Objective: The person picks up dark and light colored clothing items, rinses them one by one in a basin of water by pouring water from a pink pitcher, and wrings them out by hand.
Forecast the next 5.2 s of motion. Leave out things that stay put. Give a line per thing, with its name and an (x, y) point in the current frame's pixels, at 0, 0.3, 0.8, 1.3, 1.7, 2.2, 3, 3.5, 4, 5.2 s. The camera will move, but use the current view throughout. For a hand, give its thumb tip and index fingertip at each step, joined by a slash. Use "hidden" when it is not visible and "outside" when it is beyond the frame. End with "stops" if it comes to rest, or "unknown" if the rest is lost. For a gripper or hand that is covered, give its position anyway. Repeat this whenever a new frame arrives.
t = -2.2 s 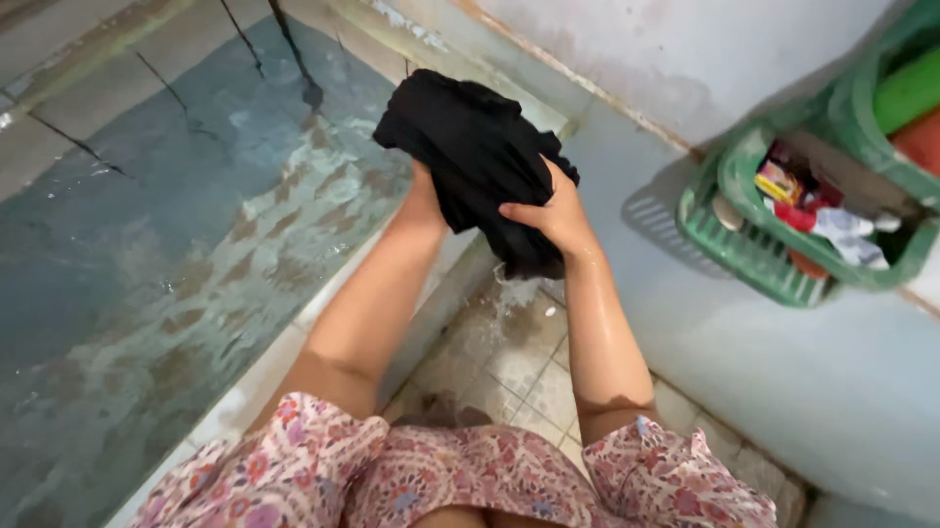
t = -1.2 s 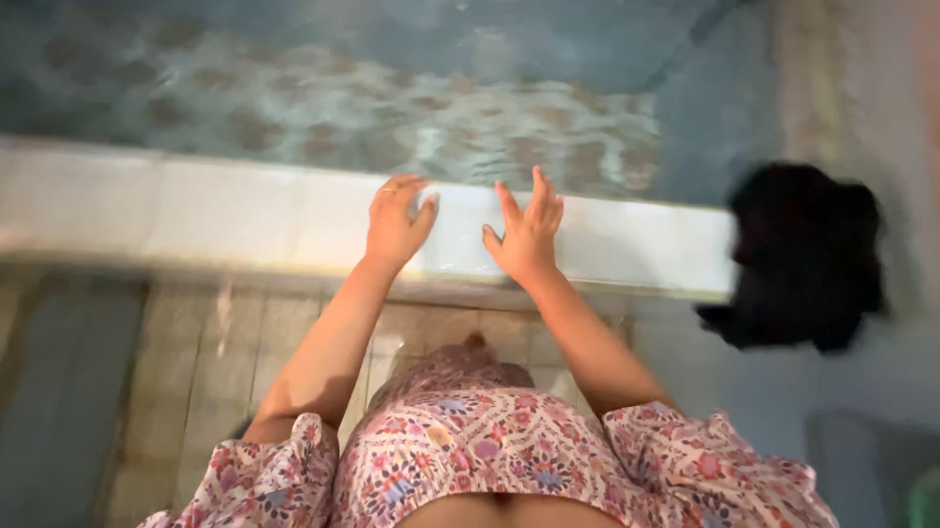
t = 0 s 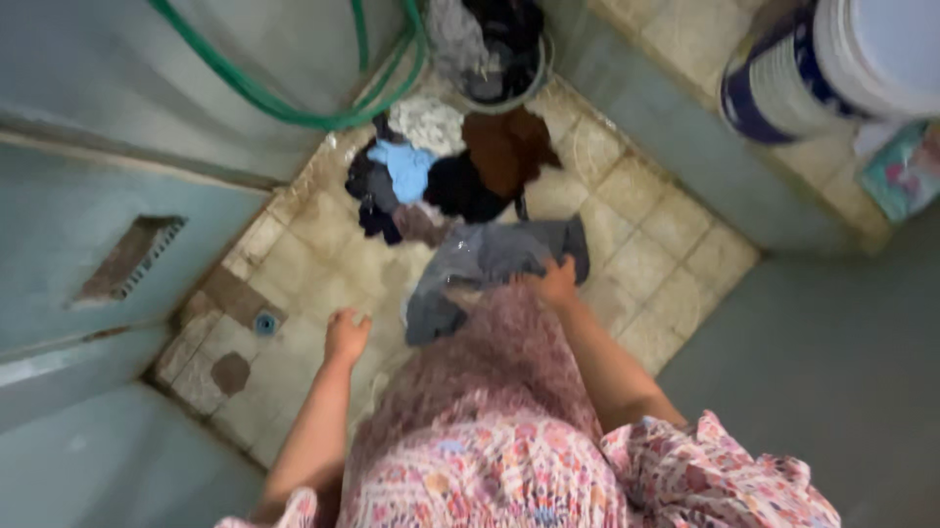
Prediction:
brown garment: (507, 148) (507, 148) (493, 129) (494, 142) (546, 199) (697, 267) (824, 459) (804, 418) (762, 258) (795, 433)
left hand: (373, 312)/(356, 303) (379, 276)/(367, 269) (427, 266)/(422, 260) (430, 280)/(421, 282) (473, 224)/(467, 216) (646, 285)/(706, 192) (790, 397)/(857, 355) outside (928, 95)/outside (741, 433)/(793, 377)
right hand: (523, 275)/(543, 254) (489, 229)/(494, 230) (475, 154)/(478, 150) (503, 171)/(496, 178) (575, 199)/(571, 201) (794, 304)/(804, 262) outside (836, 465)/(868, 439) (745, 367)/(759, 349) outside

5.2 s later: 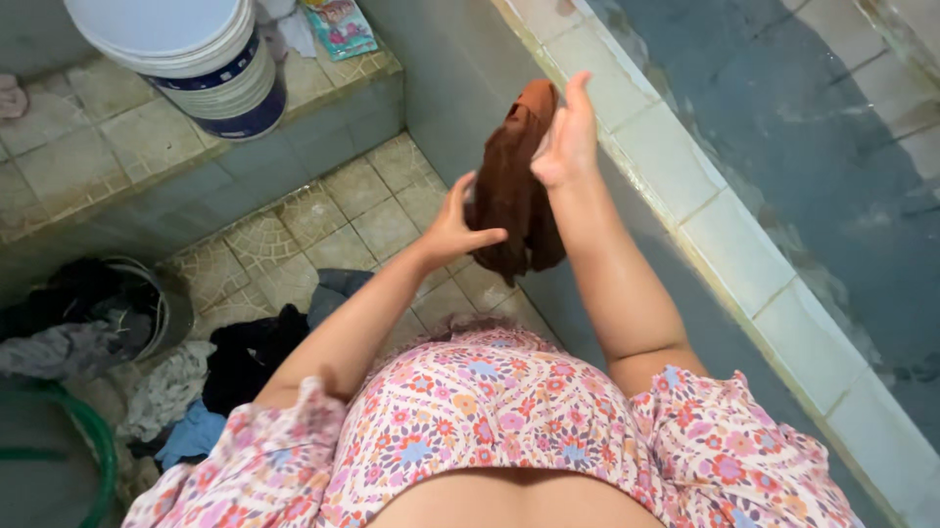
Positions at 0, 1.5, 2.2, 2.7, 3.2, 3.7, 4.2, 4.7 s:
brown garment: (517, 188) (380, 210) (450, 207) (482, 189) (494, 201) (502, 202) stops
pink plastic pitcher with handle: hidden outside (716, 52) (650, 191) (634, 108) (601, 89) (718, 133) (633, 162)
left hand: (500, 236)/(469, 176) (378, 219)/(347, 192) (437, 166)/(421, 145) (536, 163)/(519, 139) (548, 168)/(517, 133) (561, 173)/(529, 121) (553, 169)/(527, 143) (554, 167)/(530, 109)
right hand: (587, 73)/(526, 82) outside (679, 131)/(677, 131) (643, 217)/(649, 229) (638, 170)/(645, 179) (603, 160)/(617, 157) (690, 198)/(702, 186) (640, 199)/(645, 211)

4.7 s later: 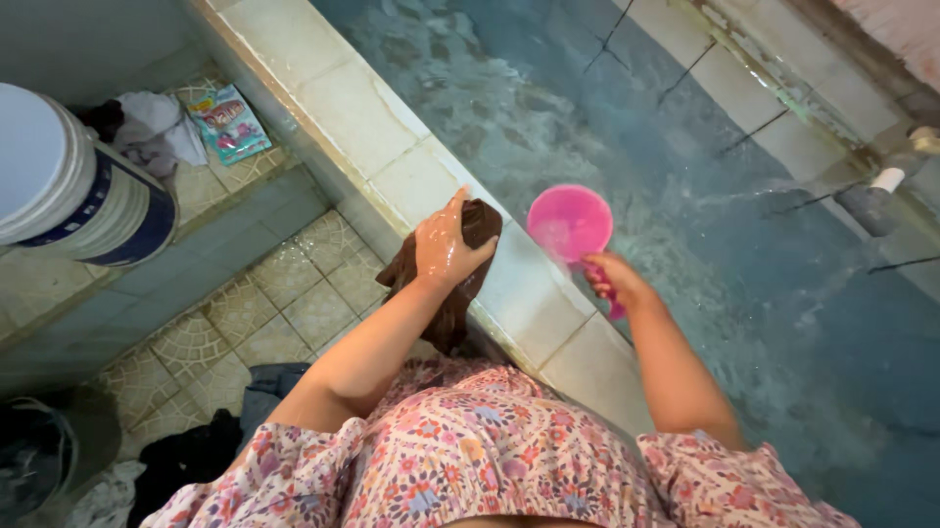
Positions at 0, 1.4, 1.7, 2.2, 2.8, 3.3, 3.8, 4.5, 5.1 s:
brown garment: (448, 270) (450, 274) (446, 274) (444, 276) (451, 264) (444, 272) (443, 271) (458, 258) (395, 235)
pink plastic pitcher with handle: (570, 224) (639, 245) (585, 266) (550, 178) (553, 148) (584, 252) (562, 201) (530, 144) (625, 158)
left hand: (494, 239)/(465, 188) (492, 240)/(472, 221) (489, 238)/(470, 220) (487, 240)/(472, 205) (493, 243)/(474, 199) (486, 243)/(468, 203) (483, 241)/(462, 201) (497, 260)/(475, 203) (360, 195)/(389, 170)
right hand: (583, 254)/(590, 265) (635, 277)/(643, 279) (591, 287)/(598, 304) (566, 224)/(570, 231) (551, 214)/(568, 214) (573, 277)/(581, 276) (579, 242)/(583, 250) (533, 217)/(539, 210) (610, 211)/(622, 205)

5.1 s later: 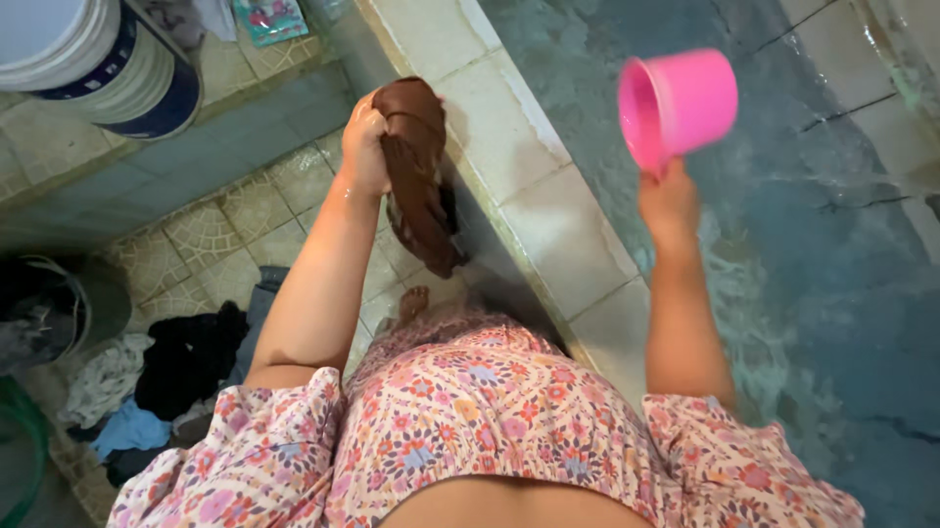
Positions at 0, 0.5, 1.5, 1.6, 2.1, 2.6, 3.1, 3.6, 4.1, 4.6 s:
brown garment: (417, 164) (464, 167) (467, 197) (467, 197) (466, 191) (463, 183) (478, 188) (483, 184) (461, 227) (381, 192)
pink plastic pitcher with handle: (676, 107) (601, 199) (545, 101) (537, 93) (666, 119) (587, 185) (579, 123) (537, 69) (466, 98) (339, 2)
left hand: (384, 114)/(418, 89) (500, 110)/(508, 110) (514, 181)/(509, 134) (515, 178)/(509, 132) (504, 180)/(504, 136) (499, 181)/(499, 138) (462, 228)/(490, 183) (484, 220)/(445, 183) (472, 244)/(464, 207) (413, 230)/(345, 196)
right hand: (648, 166)/(662, 161) (601, 231)/(603, 241) (550, 174)/(566, 172) (544, 174)/(562, 172) (651, 179)/(662, 170) (596, 226)/(595, 226) (584, 178)/(592, 178) (508, 170)/(538, 122) (464, 197)/(466, 154) (378, 149)/(351, 63)

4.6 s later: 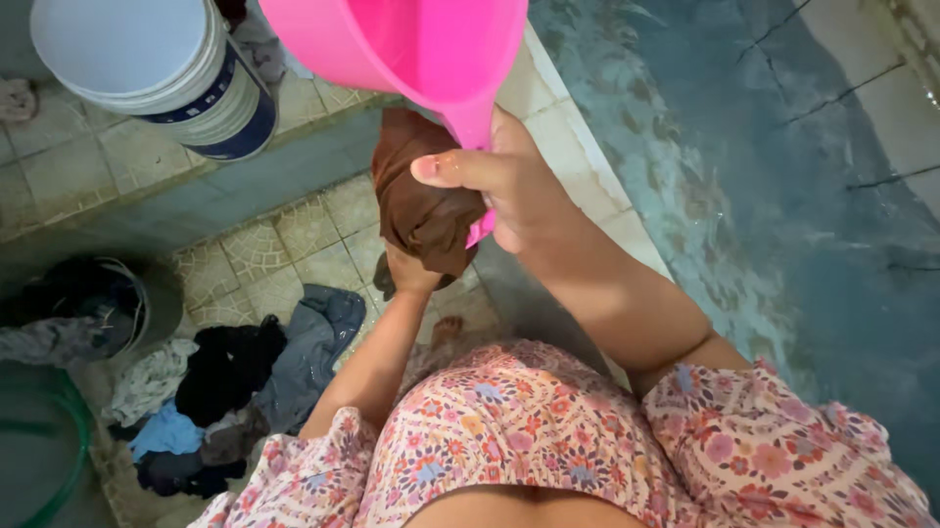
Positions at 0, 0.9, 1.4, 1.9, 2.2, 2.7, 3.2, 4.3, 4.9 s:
brown garment: (426, 205) (336, 188) (480, 202) (487, 211) (492, 209) (498, 212) (496, 213) (499, 222) (493, 227)
pink plastic pitcher with handle: (404, 37) (739, 188) (642, 215) (629, 142) (583, 142) (644, 93) (667, 222) (609, 107) (649, 239)
left hand: (452, 244)/(390, 210) (369, 153)/(370, 117) (532, 203)/(540, 169) (536, 208)/(536, 170) (559, 204)/(552, 169) (530, 212)/(537, 166) (530, 207)/(538, 170) (516, 209)/(529, 170) (527, 191)/(516, 172)
right hand: (432, 164)/(410, 88) (709, 233)/(725, 236) (641, 241)/(648, 258) (633, 200)/(633, 210) (593, 202)/(604, 197) (642, 172)/(653, 171) (651, 240)/(652, 242) (620, 183)/(637, 178) (639, 262)/(645, 270)

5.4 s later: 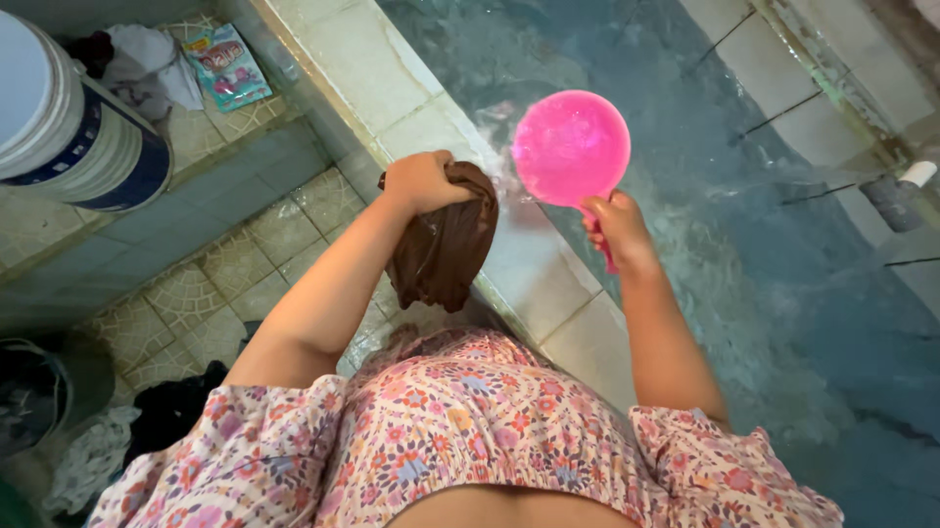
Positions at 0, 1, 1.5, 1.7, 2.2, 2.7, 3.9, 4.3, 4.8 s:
brown garment: (442, 235) (442, 225) (435, 229) (427, 225) (410, 205) (439, 214) (433, 228) stops
pink plastic pitcher with handle: (571, 148) (532, 112) (602, 242) (587, 223) (576, 150) (538, 114) (598, 197) (556, 146) (495, 134)
left hand: (472, 196)/(450, 172) (503, 243)/(471, 199) (465, 252)/(452, 214) (423, 222)/(404, 187) (402, 134)/(405, 128) (473, 216)/(456, 152) (469, 203)/(452, 168) (470, 204)/(455, 170) (495, 199)/(465, 162)
right hand: (585, 198)/(587, 205) (546, 193)/(565, 191) (600, 266)/(608, 267) (590, 245)/(594, 256) (594, 198)/(596, 208) (553, 171)/(559, 169) (603, 220)/(608, 234) (581, 191)/(580, 198) (513, 201)/(525, 195)

